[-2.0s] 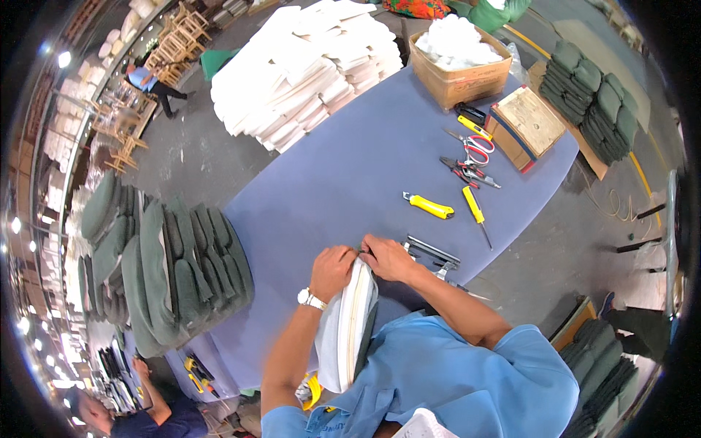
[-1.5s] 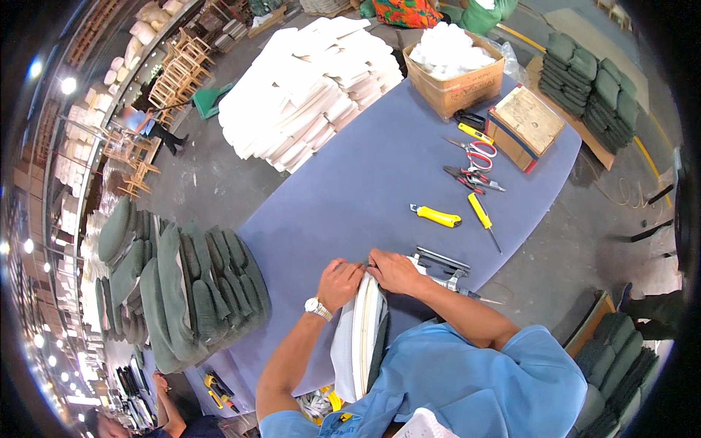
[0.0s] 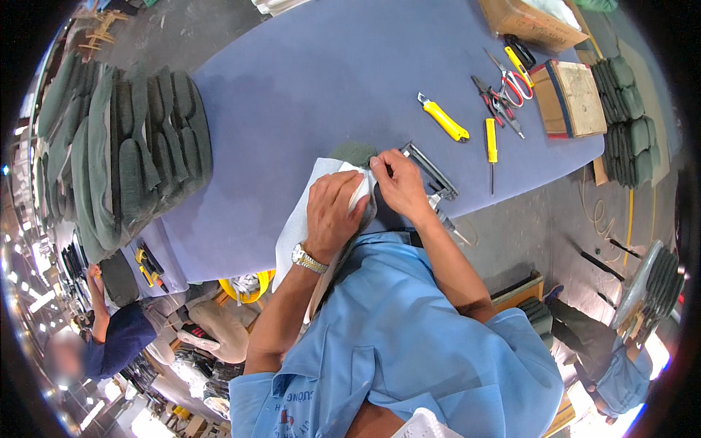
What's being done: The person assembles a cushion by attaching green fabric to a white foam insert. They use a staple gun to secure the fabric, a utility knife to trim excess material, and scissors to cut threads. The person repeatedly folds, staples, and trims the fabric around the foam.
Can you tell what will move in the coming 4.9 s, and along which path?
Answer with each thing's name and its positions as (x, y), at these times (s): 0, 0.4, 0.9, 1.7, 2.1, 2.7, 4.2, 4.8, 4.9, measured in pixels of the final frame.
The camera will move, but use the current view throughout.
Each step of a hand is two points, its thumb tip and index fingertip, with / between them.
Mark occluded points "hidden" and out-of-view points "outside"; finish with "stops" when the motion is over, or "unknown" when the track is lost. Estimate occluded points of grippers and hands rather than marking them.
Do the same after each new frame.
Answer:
silver pneumatic staple gun: (429, 184) (429, 184) (429, 184) (407, 175) (406, 188) (406, 190) (404, 190) (406, 190) (414, 197)
left hand: (365, 201)/(360, 173) (362, 201)/(355, 154) (347, 199)/(358, 166) (350, 198)/(367, 173) (353, 200)/(367, 179) (354, 200)/(362, 173) (361, 198)/(366, 172) (361, 196)/(355, 162) (362, 198)/(354, 158)
right hand: (371, 160)/(381, 171) (367, 166)/(378, 180) (366, 176)/(369, 191) (410, 185)/(422, 154) (402, 208)/(398, 169) (399, 210)/(395, 173) (401, 209)/(392, 168) (404, 209)/(396, 167) (416, 217)/(405, 173)

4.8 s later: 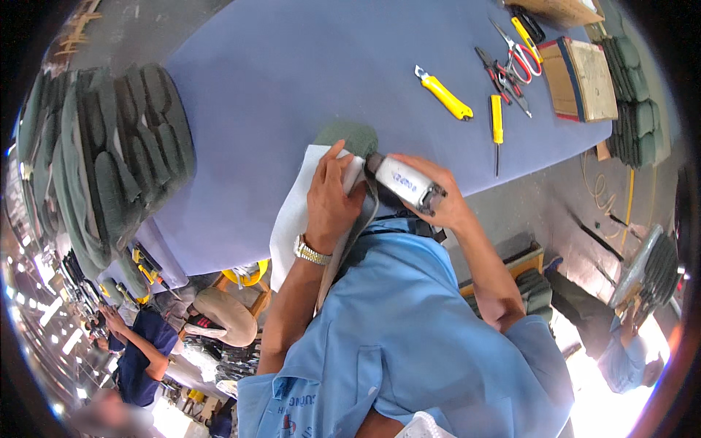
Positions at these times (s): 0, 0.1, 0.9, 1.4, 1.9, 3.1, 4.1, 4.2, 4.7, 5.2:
green fabric-covered foam cushion: (323, 208) (324, 212) (327, 211) (327, 221) (327, 216) (325, 222) (326, 220) (326, 221) (327, 219) (317, 225)
silver pneumatic staple gun: (406, 183) (416, 189) (439, 167) stops
large yellow utility knife: (445, 95) (445, 95) (442, 94) (339, 181) (312, 223) (329, 183) (337, 175) (336, 178) (329, 197) (288, 201)
left hand: (358, 186)/(348, 151) (358, 187)/(347, 147) (365, 196)/(363, 161) (332, 176)/(331, 154) (312, 223)/(317, 211) (327, 193)/(319, 164) (336, 191)/(325, 164) (334, 196)/(323, 169) (330, 209)/(318, 177) (298, 215)/(279, 193)
right hand: (405, 200)/(395, 155) (418, 207)/(404, 162) (447, 109)/(457, 92) (356, 219)/(357, 172) (361, 171)/(374, 171) (345, 152)/(347, 154) (347, 151)/(348, 154) (348, 149)/(350, 155) (372, 159)/(373, 158) (472, 105)/(473, 109)

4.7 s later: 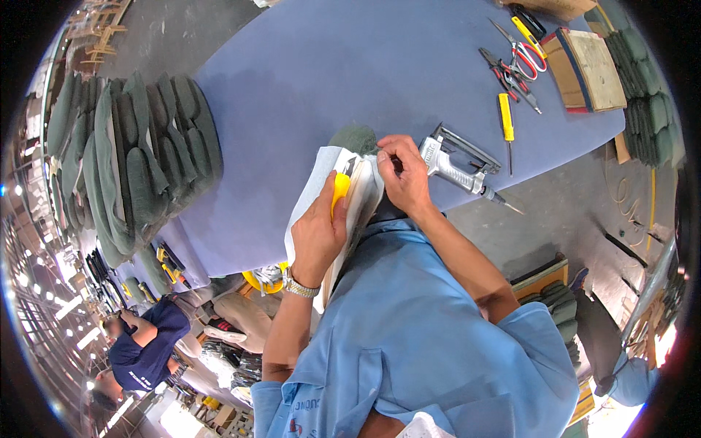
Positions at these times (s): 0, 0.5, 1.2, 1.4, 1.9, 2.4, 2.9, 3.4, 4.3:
green fabric-covered foam cushion: (340, 210) (330, 217) (323, 240) (350, 210) (343, 204) (360, 216) (371, 209) (357, 216) (321, 190)
large yellow utility knife: (341, 188) (300, 193) (344, 196) (443, 135) (484, 124) stops
left hand: (342, 201)/(331, 171) (312, 206)/(295, 186) (368, 219)/(335, 188) (346, 201)/(311, 177) (374, 214)/(369, 188) (315, 278)/(309, 275) (318, 282)/(317, 272) (311, 279)/(307, 273) (284, 220)/(263, 216)
right hand: (382, 154)/(383, 154) (479, 102)/(481, 107) (343, 198)/(330, 186) (438, 118)/(433, 126) (420, 133)/(417, 125) (391, 150)/(392, 150) (407, 421)/(375, 397) (389, 126)/(388, 116) (385, 181)/(398, 219)

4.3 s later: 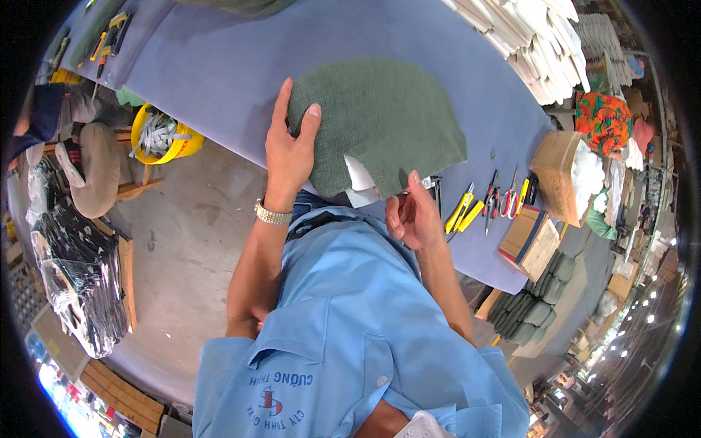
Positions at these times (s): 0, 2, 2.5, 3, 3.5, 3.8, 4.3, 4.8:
green fabric-covered foam cushion: (376, 126) (375, 111) (377, 86) (352, 76) (356, 59) (365, 144) (390, 157) (383, 142)
large yellow utility knife: (459, 210) (459, 210) (459, 210) (459, 210) (459, 210) (459, 210) (459, 200) (451, 193)
left hand: (316, 107)/(288, 82) (331, 152)/(313, 112) (325, 129)/(312, 94) outside (344, 48)/(326, 22) (370, 101)/(371, 90) (434, 124)/(447, 112) (422, 103)/(421, 99)
right hand: (414, 173)/(390, 205) (337, 140)/(347, 130) (343, 109)/(353, 114) (383, 73)/(420, 36) (398, 63)/(371, 83) (391, 153)/(382, 160) (447, 204)/(457, 204) (441, 198)/(452, 201)

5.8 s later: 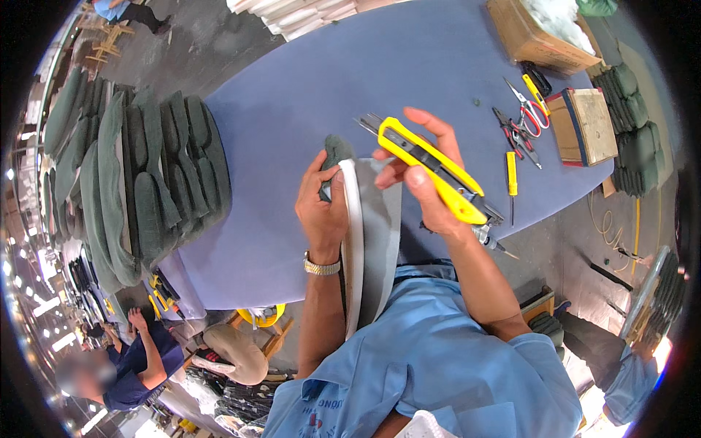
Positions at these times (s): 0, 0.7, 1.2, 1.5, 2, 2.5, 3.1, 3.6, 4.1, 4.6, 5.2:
large yellow utility knife: (430, 170) (388, 199) (386, 195) (389, 196) (383, 195) (387, 194) (385, 197) (384, 200) (391, 206) (447, 179) (429, 149)
left hand: (339, 173)/(337, 169) (330, 169)/(330, 166) (326, 159)/(328, 160) (325, 158)/(328, 161) (331, 161)/(332, 159) (337, 165)/(337, 161) (341, 163)/(342, 160) (342, 159)/(341, 158) (329, 156)/(332, 160) (326, 152)/(329, 161) (315, 152)/(330, 143)
right hand: (405, 166)/(406, 119) (369, 193)/(367, 161) (361, 187)/(364, 158) (362, 186)/(362, 163) (363, 188)/(360, 171) (366, 184)/(364, 168) (365, 185)/(364, 170) (369, 193)/(366, 177) (373, 192)/(371, 178) (440, 172)/(446, 163) (391, 188)/(387, 185)

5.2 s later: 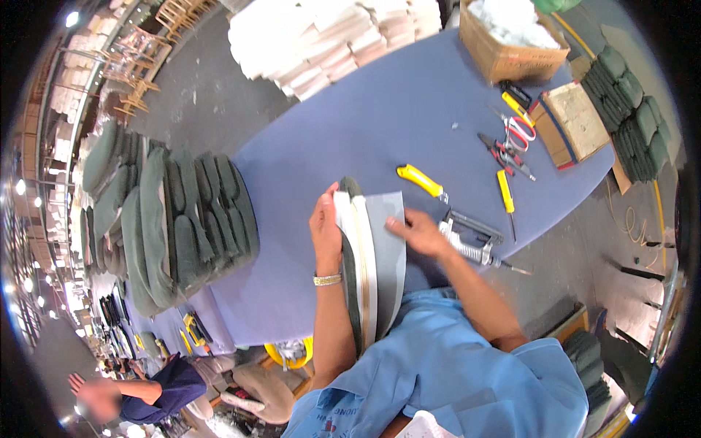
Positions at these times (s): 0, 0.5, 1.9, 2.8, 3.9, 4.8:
green fabric-covered foam cushion: (367, 261) (339, 258) (352, 246) (345, 250) (335, 244) (330, 239)
left hand: (320, 193)/(334, 186) (245, 192)/(283, 174) (325, 291)/(335, 286) (378, 301)/(345, 292) (361, 301)/(339, 292) (343, 293)/(324, 289)
right hand: (389, 219)/(390, 219) (335, 199)/(327, 199) (376, 280)/(400, 294) (354, 289)/(380, 287) (341, 285)/(366, 287) (342, 290)/(347, 292)

